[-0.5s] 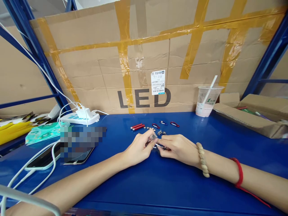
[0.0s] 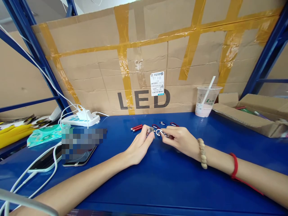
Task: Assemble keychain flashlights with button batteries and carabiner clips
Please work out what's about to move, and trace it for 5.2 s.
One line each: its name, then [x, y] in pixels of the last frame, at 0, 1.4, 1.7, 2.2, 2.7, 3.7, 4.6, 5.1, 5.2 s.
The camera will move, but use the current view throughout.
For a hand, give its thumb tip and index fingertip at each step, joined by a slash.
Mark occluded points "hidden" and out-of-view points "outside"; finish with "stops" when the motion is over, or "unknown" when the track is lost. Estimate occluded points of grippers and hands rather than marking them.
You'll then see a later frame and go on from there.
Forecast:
silver flashlight with carabiner clip: [150, 132] [143, 139] [138, 129] [124, 127] [123, 127] [108, 136] stops
left hand: [154, 131]/[153, 137] [154, 132]/[153, 134] [146, 124]/[145, 130] [128, 125]/[126, 126] [127, 125]/[125, 125] [128, 122]/[133, 117] [134, 127]/[135, 118] [134, 124]/[126, 124] [134, 124]/[126, 124]
right hand: [162, 135]/[162, 139] [159, 136]/[152, 129] [160, 134]/[154, 126] [161, 135]/[157, 135] [161, 131]/[157, 132] [160, 136]/[156, 138] [160, 137]/[156, 139] stops

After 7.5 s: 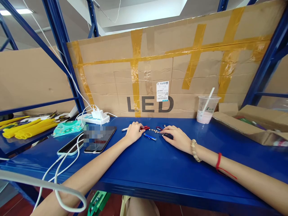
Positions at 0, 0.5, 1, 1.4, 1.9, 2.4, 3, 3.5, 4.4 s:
red flashlight body: [146, 128] [147, 123] [152, 128] [152, 128] [154, 129] [156, 131] [156, 134] [155, 131] [155, 137]
left hand: [145, 129]/[144, 129] [148, 125]/[147, 123] [155, 132]/[152, 130] [153, 130]/[153, 132] [155, 130]/[154, 133] [158, 133]/[155, 134] [159, 136]/[156, 135] [156, 133]/[154, 132] [159, 140]/[156, 137]
right hand: [164, 136]/[160, 134] [162, 136]/[157, 132] [161, 138]/[157, 136] [160, 138]/[158, 139] [160, 140]/[160, 140] [162, 132]/[160, 132] [161, 136]/[159, 136] [160, 137]/[156, 133] [160, 138]/[157, 137]

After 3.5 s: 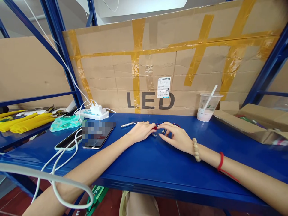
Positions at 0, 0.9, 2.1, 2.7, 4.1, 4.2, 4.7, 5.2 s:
red flashlight body: [155, 128] [155, 133] [153, 133] stops
left hand: [156, 130]/[154, 128] [159, 136]/[156, 133] [157, 135]/[150, 134] [156, 133]/[150, 132] [155, 133]/[149, 134] [156, 132]/[152, 131] [157, 135]/[155, 131] [156, 133]/[154, 130]
right hand: [161, 134]/[157, 129] [160, 134]/[157, 134] [163, 126]/[160, 126] [159, 134]/[158, 130] [162, 134]/[158, 130] [161, 134]/[159, 133] [161, 132]/[161, 133] [163, 126]/[162, 130]

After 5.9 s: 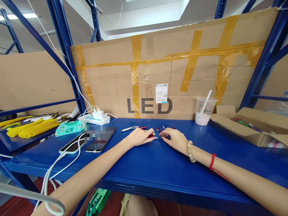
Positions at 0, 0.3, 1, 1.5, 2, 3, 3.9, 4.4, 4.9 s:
left hand: [156, 138]/[151, 134] [156, 140]/[150, 138] [155, 139]/[147, 139] [153, 138]/[146, 139] [153, 138]/[147, 139] [155, 140]/[147, 140] [156, 139]/[150, 134] stops
right hand: [164, 137]/[159, 136] [161, 138]/[159, 137] [158, 138]/[160, 138] [160, 135]/[157, 134] [162, 135]/[156, 132] [160, 134]/[159, 135] [160, 131]/[158, 128] [160, 136]/[152, 133] [160, 136]/[152, 133]

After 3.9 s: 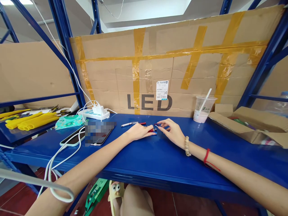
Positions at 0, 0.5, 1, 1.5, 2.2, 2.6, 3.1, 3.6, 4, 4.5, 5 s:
right hand: [159, 126]/[157, 124] [159, 132]/[151, 129] stops

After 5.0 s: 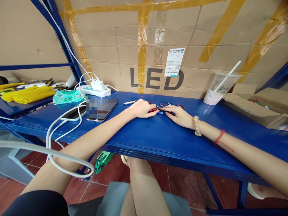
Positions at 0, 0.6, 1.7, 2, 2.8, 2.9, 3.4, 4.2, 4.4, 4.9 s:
red flashlight body: [153, 110] [154, 111] [150, 110] [149, 109] [148, 108] [148, 108] [154, 109] [154, 109] [154, 109] [159, 107]
left hand: [158, 111]/[152, 110] [159, 112]/[152, 111] [155, 109]/[149, 111] [153, 108]/[147, 110] [153, 108]/[147, 109] [153, 108]/[147, 109] [159, 110]/[152, 110] [159, 111]/[152, 110] [159, 110]/[152, 109] [163, 108]/[157, 109]
right hand: [165, 112]/[157, 110] [165, 112]/[160, 111] [166, 111]/[161, 111] [165, 112]/[161, 111] [164, 108]/[164, 112] [164, 109]/[164, 111] [164, 108]/[169, 109] [163, 110]/[167, 111] [164, 109]/[168, 110] [168, 104]/[169, 108]

